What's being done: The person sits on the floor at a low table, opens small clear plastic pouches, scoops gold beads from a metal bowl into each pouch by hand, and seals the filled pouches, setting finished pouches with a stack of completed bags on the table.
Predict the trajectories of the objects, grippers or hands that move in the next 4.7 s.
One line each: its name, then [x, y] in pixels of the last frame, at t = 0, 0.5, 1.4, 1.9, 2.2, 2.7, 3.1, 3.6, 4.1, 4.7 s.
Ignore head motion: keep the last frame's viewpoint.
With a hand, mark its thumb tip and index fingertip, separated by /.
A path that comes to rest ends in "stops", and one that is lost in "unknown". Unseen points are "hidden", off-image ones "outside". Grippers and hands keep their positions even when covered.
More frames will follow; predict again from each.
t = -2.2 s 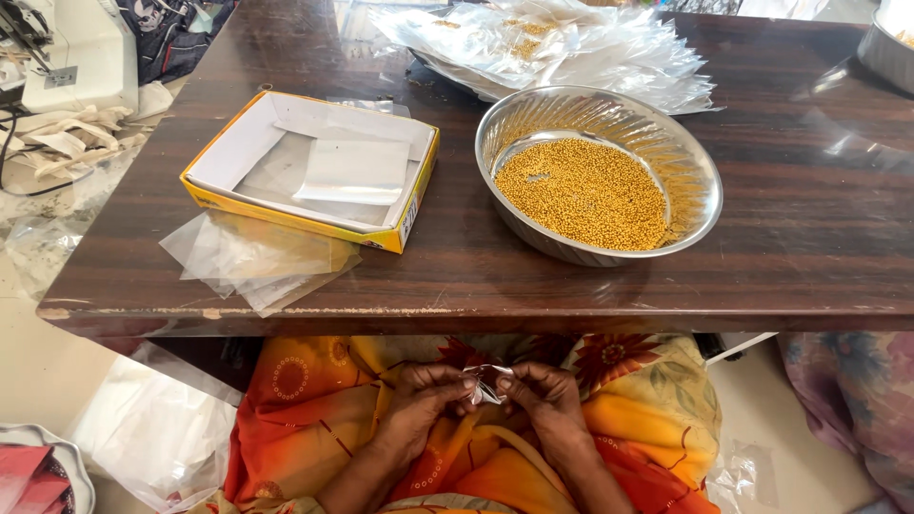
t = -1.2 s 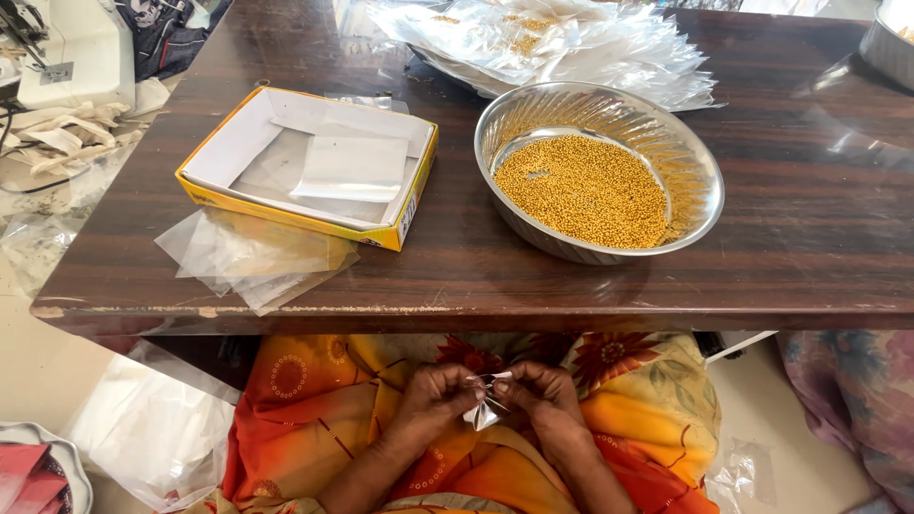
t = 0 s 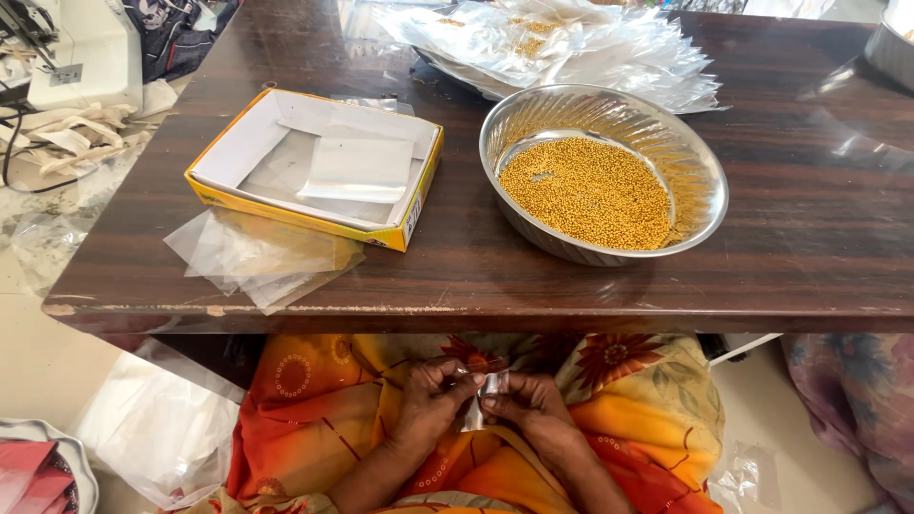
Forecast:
small clear plastic pouch: [483, 395] [491, 376] [480, 382] [488, 392] [482, 375] [484, 366] [486, 359] [480, 385] stops
left hand: [479, 376]/[475, 385] [483, 389]/[489, 390] [484, 388]/[489, 381] [478, 377]/[483, 376] [461, 369]/[454, 359] [494, 381]/[486, 390] [468, 374]/[473, 378] [468, 372]/[465, 391] [467, 386]/[467, 389] [472, 380]/[469, 384]
right hand: [487, 399]/[480, 393] [505, 377]/[498, 388] [499, 383]/[500, 394] [503, 370]/[487, 379] [493, 384]/[496, 397] [495, 397]/[495, 389] [516, 367]/[519, 352] [498, 384]/[497, 386] [497, 380]/[493, 381] [488, 393]/[490, 387]

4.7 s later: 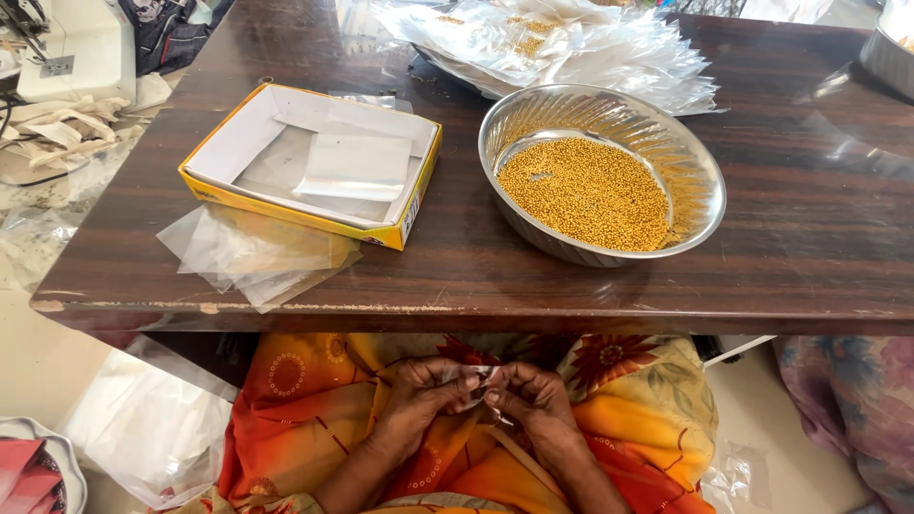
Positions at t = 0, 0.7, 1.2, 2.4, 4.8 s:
small clear plastic pouch: [481, 388] [462, 425] [123, 253] hidden hidden
flat stack of clear pouches: [353, 167] [353, 167] [353, 167] [374, 179] hidden
large plastic bag of pouches: [150, 423] [150, 423] [150, 423] hidden [125, 410]
left hand: [471, 379]/[469, 383] [475, 409]/[476, 404] [96, 273]/[70, 254] [319, 209]/[346, 137] [118, 421]/[97, 385]
right hand: [488, 392]/[490, 386] [481, 436]/[484, 437] [440, 293]/[440, 237] [367, 259]/[379, 238] unknown

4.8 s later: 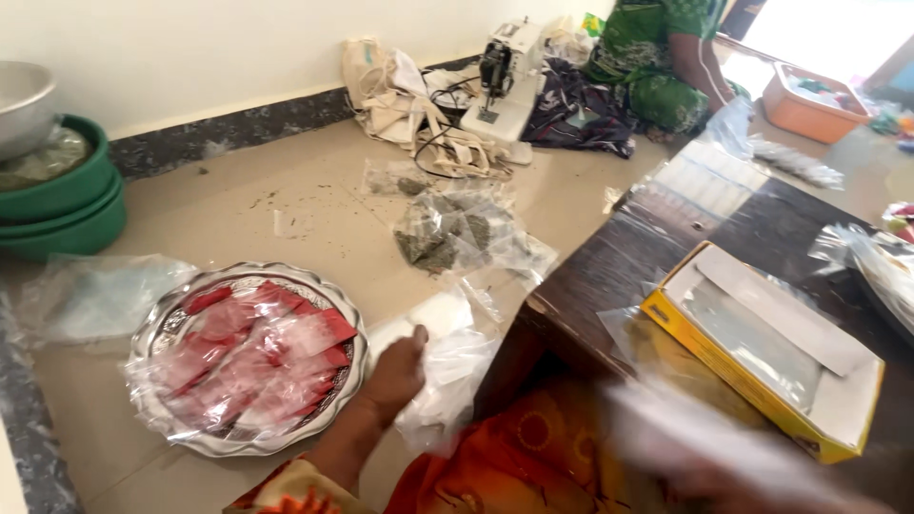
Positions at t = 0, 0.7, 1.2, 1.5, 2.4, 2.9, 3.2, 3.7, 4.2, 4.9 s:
large plastic bag of pouches: [440, 364] [437, 372] [443, 375] [436, 385] [426, 378] [433, 371] [434, 376] [442, 395] stops
thick stack of clear pouches: hidden hidden hidden hidden hidden hidden hidden [481, 433] outside outside
left hand: [421, 363]/[431, 333] [464, 379]/[445, 383] [437, 393]/[453, 362] [432, 416]/[443, 414] [460, 413]/[472, 390] [470, 411]/[482, 383] [464, 402]/[456, 402] [446, 403]/[442, 404] [562, 484]/[551, 479] [587, 475]/[590, 440]

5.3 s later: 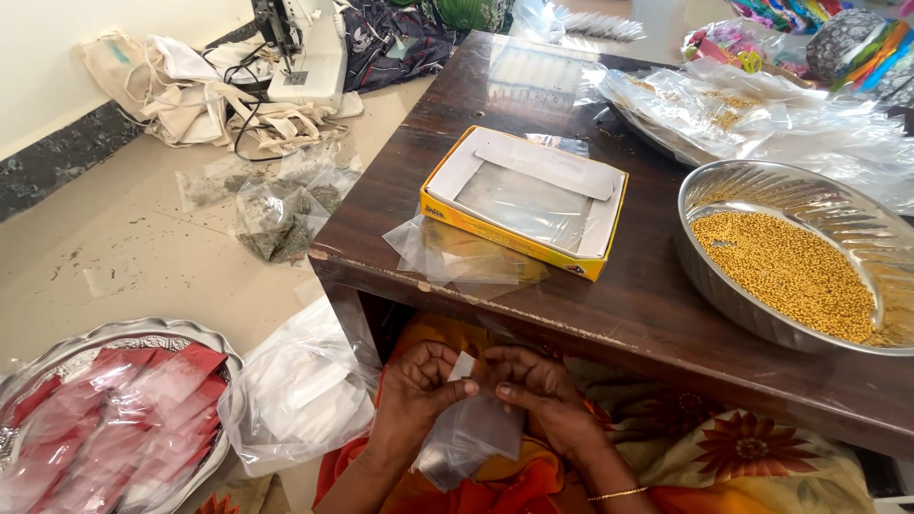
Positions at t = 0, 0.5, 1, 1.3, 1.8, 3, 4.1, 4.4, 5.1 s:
thick stack of clear pouches: [471, 435] [471, 435] [471, 435] [471, 435] [470, 427] [471, 416] [468, 407] [476, 409] [479, 403]
small clear plastic pouch: [473, 380] [463, 389] [457, 368] [443, 371] hidden hidden hidden hidden hidden
left hand: [473, 384]/[462, 364] [448, 372]/[454, 379] [435, 352]/[436, 384] [424, 346]/[437, 373] [445, 397]/[440, 394] [436, 389]/[447, 382] [471, 431]/[457, 380] [473, 426]/[458, 372] [463, 413]/[466, 372]
right hand: [500, 383]/[488, 354] [493, 407]/[485, 384] [517, 377]/[514, 360] [549, 353]/[546, 351] [501, 379]/[498, 373] [493, 400]/[489, 380] [483, 409]/[471, 376] [496, 379]/[489, 378] [505, 371]/[501, 369]

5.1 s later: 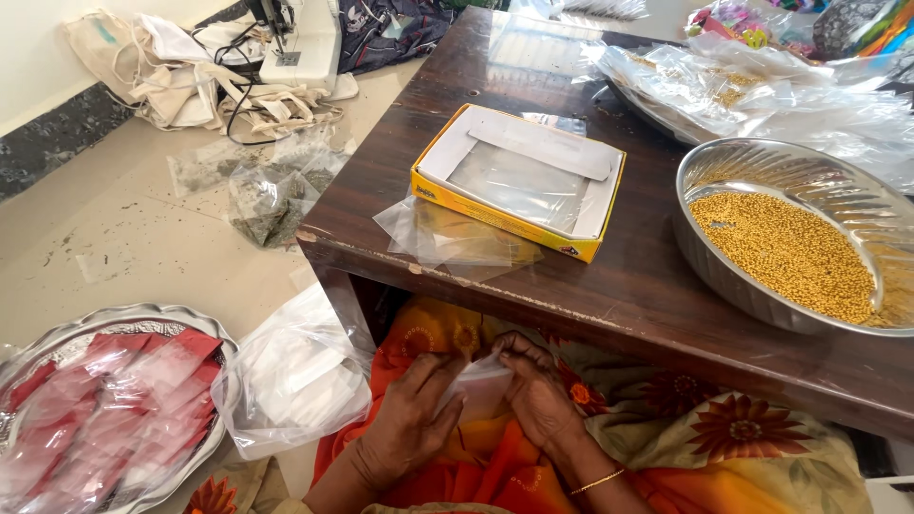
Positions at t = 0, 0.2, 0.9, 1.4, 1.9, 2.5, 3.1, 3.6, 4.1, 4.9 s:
large plastic bag of pouches: [291, 371] [291, 371] [291, 371] [291, 371] [291, 371] [291, 371] [294, 346] [279, 357] [265, 352] [274, 365]
thick stack of clear pouches: [476, 388] [474, 382] [461, 388] [458, 379] [464, 371] [449, 394] [321, 405] [323, 372] [290, 344] hidden
left hand: [460, 398]/[463, 357] [454, 400]/[457, 374] [432, 397]/[433, 367] [402, 366]/[424, 340] [450, 374]/[439, 339] [311, 394]/[301, 383] [288, 388]/[294, 370] [276, 389]/[294, 354] [335, 419]/[334, 346] [365, 401]/[364, 368]
right hand: [503, 357]/[500, 355] [508, 356]/[506, 350] [483, 392]/[474, 359] [458, 399]/[463, 359] [468, 374]/[477, 345] [464, 377]/[465, 343] [332, 396]/[327, 365] [342, 379]/[337, 365] [302, 399]/[286, 356] [262, 394]/[262, 334]

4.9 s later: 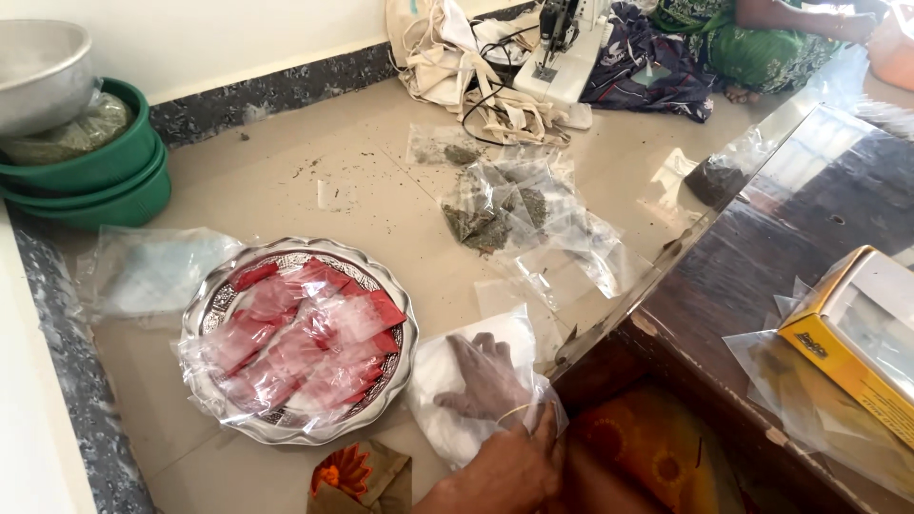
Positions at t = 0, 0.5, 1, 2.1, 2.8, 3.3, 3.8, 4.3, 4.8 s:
large plastic bag of pouches: [478, 385] [478, 386] [487, 387] [544, 428] stops
small clear plastic pouch: hidden hidden hidden hidden hidden [675, 505] [665, 491] outside outside
left hand: [546, 468]/[553, 430] [544, 461]/[554, 426] [531, 466]/[554, 414] outside outside [654, 507]/[642, 512] [648, 467]/[648, 490] [680, 485]/[667, 498] [674, 512]/outside
right hand: [438, 394]/[455, 335] [443, 366]/[461, 341] [480, 414]/[475, 402] outside [705, 513]/[683, 503] outside/[716, 500] outside/[683, 508] outside outside

